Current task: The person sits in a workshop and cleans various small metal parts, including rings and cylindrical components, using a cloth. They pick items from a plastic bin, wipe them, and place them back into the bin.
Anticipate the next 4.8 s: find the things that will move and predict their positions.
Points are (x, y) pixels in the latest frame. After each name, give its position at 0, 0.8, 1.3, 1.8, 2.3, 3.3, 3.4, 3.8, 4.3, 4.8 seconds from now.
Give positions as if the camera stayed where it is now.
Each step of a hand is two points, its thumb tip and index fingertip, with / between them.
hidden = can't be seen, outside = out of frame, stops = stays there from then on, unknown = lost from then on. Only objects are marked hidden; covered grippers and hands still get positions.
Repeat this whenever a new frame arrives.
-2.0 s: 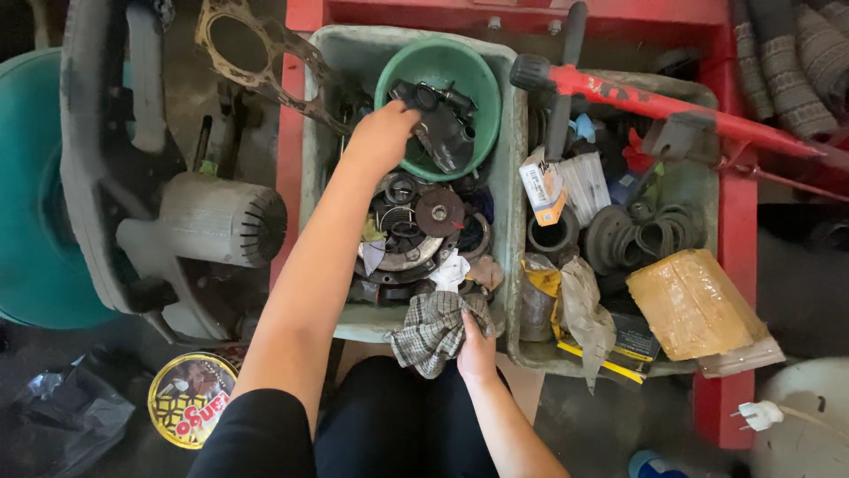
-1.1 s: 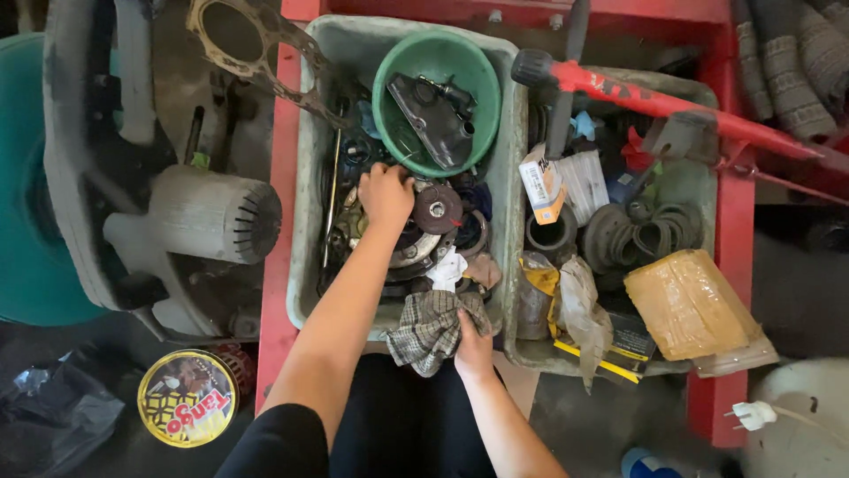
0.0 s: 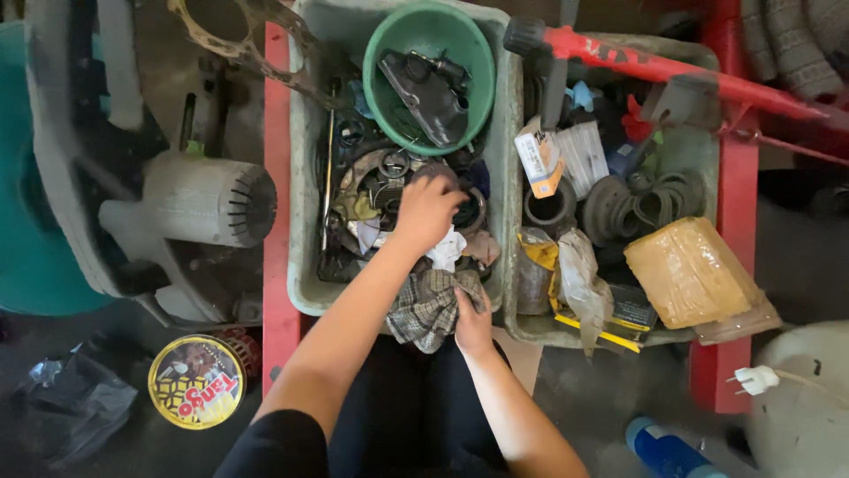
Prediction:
gray plaid cloth: (430, 307) (432, 296) (413, 294) (412, 352) (418, 383) (410, 411) (410, 410) (430, 389) (425, 416) (429, 417)
thin silver metal ring: hidden (430, 237) (405, 300) (387, 371) (405, 377) (403, 384) (404, 381) (418, 409) (422, 413) (420, 399)
left hand: (455, 212)/(463, 199) (436, 231)/(433, 223) (384, 291)/(385, 287) (381, 369)/(377, 361) (373, 369)/(372, 363) (370, 379)/(372, 370) (372, 373)/(377, 364) (395, 442)/(400, 417) (403, 430)/(400, 420) (392, 409)/(393, 403)
right hand: (458, 288)/(455, 276) (461, 275)/(459, 265) (440, 276)/(432, 259) (425, 337)/(423, 307) (479, 362)/(437, 339) (437, 401)/(431, 370) (436, 399)/(431, 368) (452, 380)/(441, 352) (446, 399)/(432, 375) (462, 399)/(451, 382)

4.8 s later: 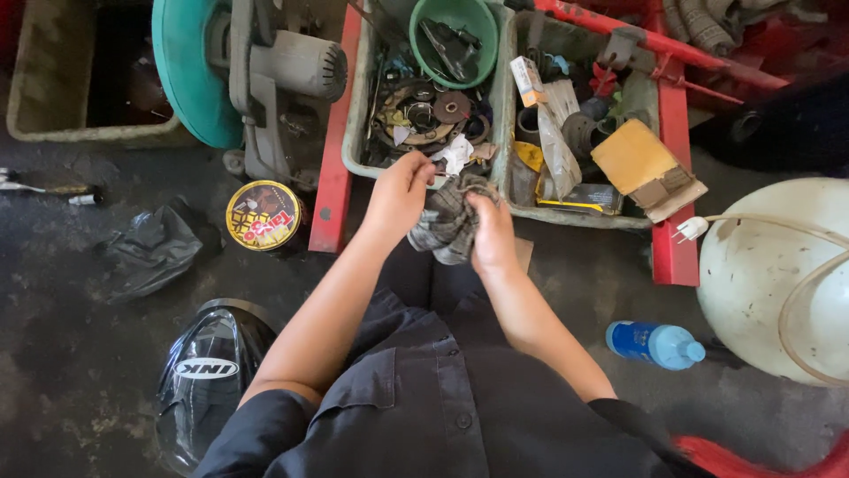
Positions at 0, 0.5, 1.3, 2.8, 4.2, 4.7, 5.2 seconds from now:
gray plaid cloth: (448, 219) (448, 224) (463, 211) (458, 170) (457, 193) (455, 197) (450, 187)
thin silver metal ring: (446, 183) (432, 188) (451, 186) (425, 113) hidden hidden hidden
left hand: (429, 169)/(428, 173) (404, 176)/(413, 186) (431, 176)/(435, 172) (411, 108)/(410, 112) (406, 128)/(405, 123) (410, 127)/(408, 123) (403, 147)/(398, 145)
right hand: (474, 197)/(467, 188) (458, 210)/(456, 193) (482, 191)/(486, 171) (474, 152)/(466, 151) (480, 180)/(476, 177) (479, 185)/(473, 181) (473, 171)/(466, 165)

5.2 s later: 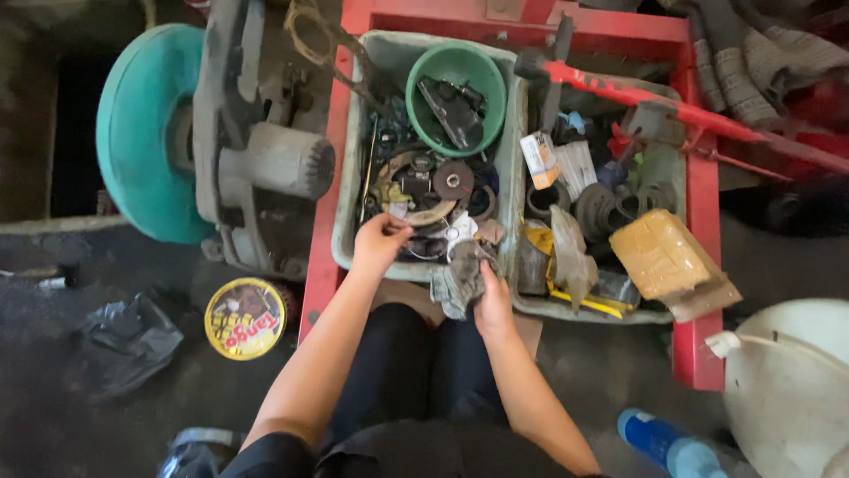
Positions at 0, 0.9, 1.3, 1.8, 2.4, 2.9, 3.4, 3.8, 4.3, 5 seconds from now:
gray plaid cloth: (460, 279) (446, 319) (459, 319) (461, 311) (459, 278) (455, 260) (453, 272) (451, 278) (459, 263) (469, 244)
thin dark metal ring: (423, 243) (428, 295) (439, 311) (425, 274) (433, 246) (451, 233) (445, 251) (448, 253) (440, 241) (433, 291)
left hand: (408, 232)/(403, 229) (410, 286)/(405, 285) (424, 306)/(418, 300) (403, 267)/(399, 264) (419, 240)/(416, 235) (439, 233)/(455, 219) (434, 253)/(445, 239) (442, 252)/(446, 242) (427, 224)/(431, 224) (449, 272)/(449, 275)
right hand: (484, 263)/(476, 251) (452, 310)/(448, 297) (466, 317)/(462, 302) (480, 300)/(476, 287) (482, 259)/(478, 252) (475, 244)/(473, 234) (479, 255)/(474, 246) (464, 259)/(461, 251) (487, 255)/(486, 250) (486, 237)/(491, 229)

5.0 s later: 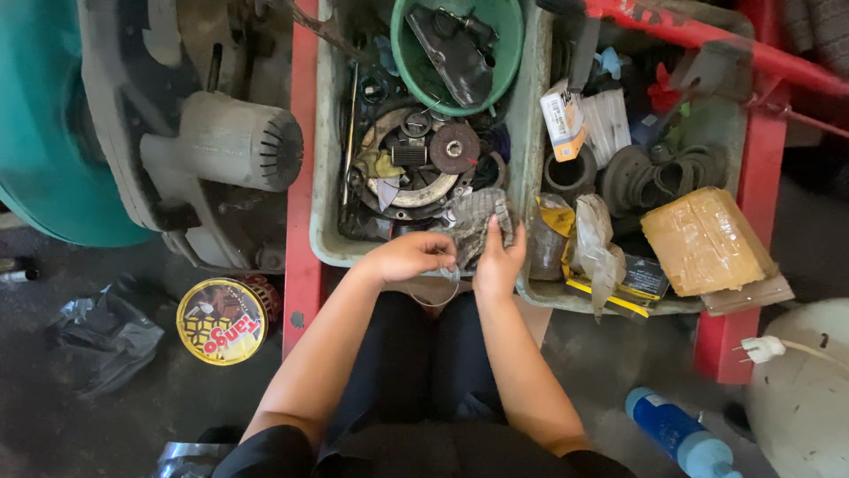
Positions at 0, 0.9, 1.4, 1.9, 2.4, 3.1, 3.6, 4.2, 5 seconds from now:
gray plaid cloth: (475, 226) (466, 244) (457, 244) (453, 247) (453, 240) (461, 233) (470, 224) (430, 312) (436, 366)
ribbed cylindrical filter: (409, 155) (409, 155) (409, 155) (409, 155) (409, 145) (409, 131) (410, 213) (409, 344) (409, 368)
left hand: (452, 261)/(451, 263) (421, 79)/(409, 70) (407, 187)/(407, 175) (410, 202)/(401, 187) (406, 165)/(411, 143) (407, 146)/(405, 134) (404, 207)/(408, 198) (413, 319)/(406, 293) (402, 331)/(420, 301)
right hand: (496, 219)/(502, 207) (487, 237)/(487, 226) (486, 239)/(486, 232) (476, 240)/(477, 229) (475, 232)/(476, 221) (474, 225)/(478, 212) (496, 215)/(493, 199) (438, 318)/(449, 286) (447, 368)/(444, 347)

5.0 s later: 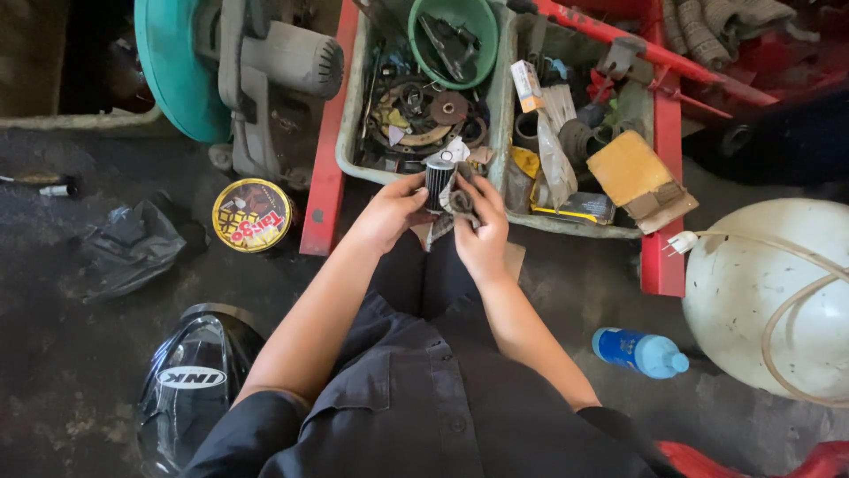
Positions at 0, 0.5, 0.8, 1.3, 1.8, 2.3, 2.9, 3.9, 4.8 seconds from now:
gray plaid cloth: (454, 206) (444, 217) (456, 208) (442, 224) (459, 213) (462, 206) (459, 206) (431, 251) (449, 210)
ribbed cylindrical filter: (438, 185) (436, 173) (442, 185) (448, 178) (453, 181) (446, 191) (443, 191) (434, 209) (424, 194)
left hand: (425, 191)/(439, 175) (421, 168)/(430, 159) (427, 183)/(439, 178) (433, 175)/(444, 167) (435, 177)/(446, 175) (430, 185)/(445, 185) (427, 183)/(440, 188) (432, 220)/(442, 188) (422, 208)/(423, 170)
right hand: (461, 214)/(463, 180) (448, 230)/(447, 197) (462, 219)/(466, 187) (443, 238)/(445, 209) (455, 220)/(465, 198) (464, 214)/(472, 189) (460, 216)/(468, 188) (454, 231)/(446, 219) (444, 225)/(445, 195)

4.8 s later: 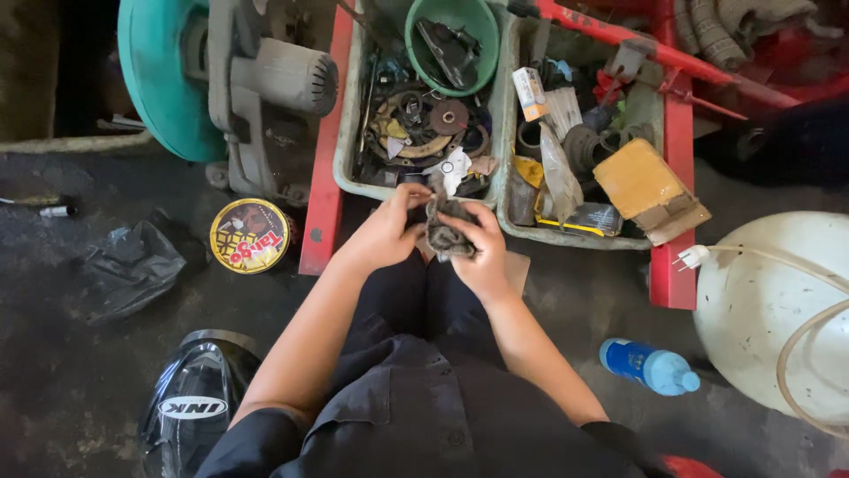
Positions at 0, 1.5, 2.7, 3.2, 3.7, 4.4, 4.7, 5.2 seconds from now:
gray plaid cloth: (448, 228) (450, 233) (451, 234) (452, 247) (452, 247) (452, 248) (452, 247) (447, 237)
ribbed cylindrical filter: (422, 212) (415, 128) (416, 135) stops
thick gray metal ring: hidden hidden hidden hidden hidden (422, 176) (412, 172) (429, 193)
left hand: (421, 226)/(420, 189) (401, 146)/(407, 112) (404, 181)/(401, 178) (410, 179)/(411, 181) (408, 180)/(408, 180) (412, 182)/(406, 170) (403, 171)/(398, 164) (404, 191)/(408, 194)
right hand: (444, 243)/(443, 214) (466, 218)/(465, 209) (487, 218)/(469, 210) (487, 231)/(469, 223) (485, 229)/(467, 224) (486, 230)/(467, 225) (485, 230)/(467, 223) (477, 220)/(458, 211)

